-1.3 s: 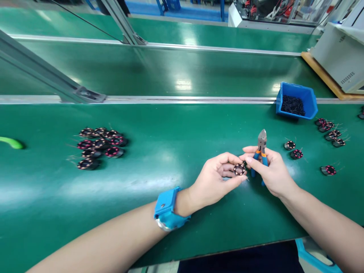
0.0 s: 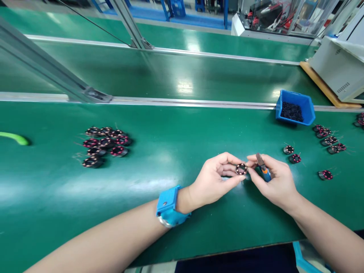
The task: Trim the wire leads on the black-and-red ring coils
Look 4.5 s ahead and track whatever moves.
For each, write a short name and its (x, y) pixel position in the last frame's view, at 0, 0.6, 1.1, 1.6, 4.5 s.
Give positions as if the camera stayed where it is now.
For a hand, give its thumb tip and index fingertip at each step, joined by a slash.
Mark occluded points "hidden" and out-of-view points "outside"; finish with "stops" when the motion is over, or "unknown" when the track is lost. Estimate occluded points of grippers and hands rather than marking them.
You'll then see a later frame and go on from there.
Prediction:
blue and orange wire cutters: (263, 168) (263, 165) (264, 160) (264, 155) (254, 162)
black ring coil with copper windings: (242, 169) (243, 167) (242, 165) (248, 179) hidden
black-and-red ring coil: (91, 143) (91, 143) (91, 143) (91, 143) (136, 171)
left hand: (247, 180)/(243, 167) (245, 176)/(243, 162) (247, 175)/(246, 163) (250, 190)/(246, 174) (146, 182)/(150, 160)
right hand: (251, 170)/(248, 165) (246, 174)/(248, 159) (244, 176)/(249, 153) (248, 166)/(250, 157) (241, 174)/(240, 165)

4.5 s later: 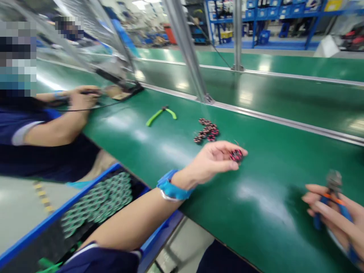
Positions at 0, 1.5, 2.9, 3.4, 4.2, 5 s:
blue and orange wire cutters: (333, 199) (360, 190) (338, 216) (337, 215) (350, 205) outside
black-and-red ring coil: (236, 155) (329, 210) (335, 211) (337, 210) (342, 216) (305, 156)
left hand: (238, 166)/(239, 151) (315, 223)/(312, 208) (315, 221)/(322, 205) (312, 220)/(322, 205) (315, 225)/(317, 202) (246, 164)/(249, 163)
right hand: (312, 203)/(307, 191) (332, 189)/(331, 182) (337, 230)/(324, 231) (335, 229)/(320, 227) (335, 212)/(323, 207) (357, 204)/(353, 192)

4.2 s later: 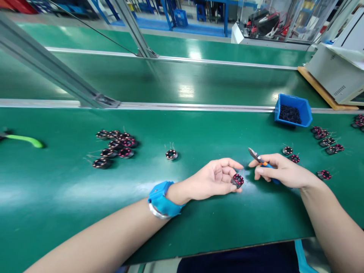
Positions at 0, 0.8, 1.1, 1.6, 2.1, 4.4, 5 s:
blue and orange wire cutters: (262, 162) (276, 153) (278, 150) (266, 166) (283, 155) (290, 102) (282, 102)
black-and-red ring coil: (238, 180) (146, 138) stops
black ring coil with copper windings: (287, 151) (287, 151) (287, 151) (287, 151) (273, 146) (246, 156) (245, 156)
left hand: (238, 192)/(243, 171) (182, 167)/(184, 165) (197, 145)/(192, 128) (242, 156)/(245, 139) (272, 153)/(269, 146) (249, 165)/(245, 153) (249, 165)/(244, 152)
right hand: (254, 173)/(250, 172) (261, 160)/(260, 152) (261, 158)/(260, 150) (262, 174)/(260, 168) (276, 156)/(276, 150) (287, 100)/(288, 96) (278, 106)/(283, 103)

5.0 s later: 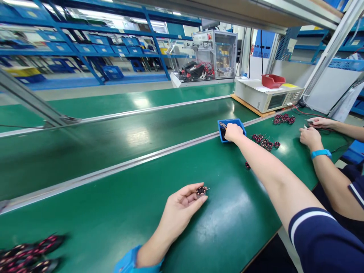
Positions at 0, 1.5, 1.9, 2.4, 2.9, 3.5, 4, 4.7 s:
blue and orange wire cutters: (224, 126) (211, 179) (212, 178) (212, 178) (214, 177) (211, 182) (215, 192) (214, 194)
black ring coil with copper windings: (201, 190) (199, 209) (199, 210) (199, 209) (200, 208) (201, 209) (203, 207) (205, 209)
left hand: (207, 198)/(203, 185) (205, 215)/(203, 204) (205, 215)/(204, 204) (205, 215)/(204, 205) stops
right hand: (223, 130)/(226, 126) (201, 193)/(202, 186) (201, 192)/(203, 186) (201, 192)/(202, 186) (204, 190)/(203, 184) (202, 195)/(200, 190) (210, 198)/(204, 195) (207, 202)/(203, 201)

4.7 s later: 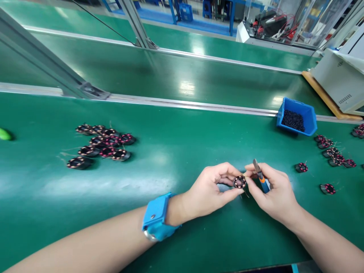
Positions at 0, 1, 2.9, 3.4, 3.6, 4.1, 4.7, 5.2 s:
blue and orange wire cutters: (261, 177) (262, 161) (320, 149) (267, 158) (278, 152) (308, 117) (294, 110) (300, 109)
black ring coil with copper windings: (239, 182) (236, 168) (132, 155) stops
black-and-red ring coil: (301, 168) (301, 168) (277, 157) (245, 169) (244, 171) (244, 171) (241, 169) (244, 171)
left hand: (243, 191)/(242, 180) (243, 179)/(238, 168) (272, 164)/(266, 154) (250, 172)/(236, 168) (251, 175)/(235, 170) (251, 176)/(237, 172) (250, 174)/(242, 170) (255, 181)/(248, 169)
right hand: (249, 179)/(246, 176) (242, 171)/(250, 164) (297, 152)/(299, 151) (249, 168)/(256, 161) (258, 159)/(266, 153) (291, 127)/(294, 123) (291, 124)/(295, 116) (294, 119)/(297, 115)

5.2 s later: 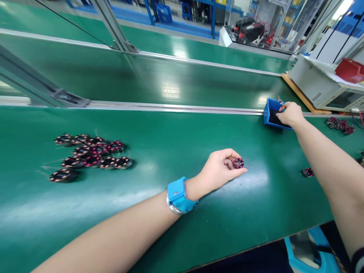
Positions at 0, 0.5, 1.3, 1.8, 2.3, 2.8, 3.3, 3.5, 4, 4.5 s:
blue and orange wire cutters: (282, 107) (272, 142) (260, 156) (259, 158) (258, 158) (261, 161) (261, 171) (261, 173) (256, 178) (261, 154)
black-and-red ring coil: (238, 163) (247, 179) (246, 188) (246, 188) (247, 189) (247, 188) (247, 187) (247, 188) (246, 185) (241, 159)
left hand: (248, 172)/(242, 163) (254, 196)/(256, 181) (250, 208)/(258, 191) (251, 208)/(258, 192) (251, 209)/(257, 192) (250, 206)/(250, 189) (248, 204)/(245, 185) (248, 205)/(248, 187) (251, 197)/(242, 182) (247, 167)/(240, 155)
right hand: (277, 117)/(280, 113) (260, 145)/(265, 143) (247, 170)/(253, 166) (247, 170)/(251, 167) (246, 170)/(251, 168) (251, 178)/(253, 171) (252, 180)/(254, 178) (251, 182)/(253, 180) (255, 183)/(253, 183) (246, 170)/(253, 163)

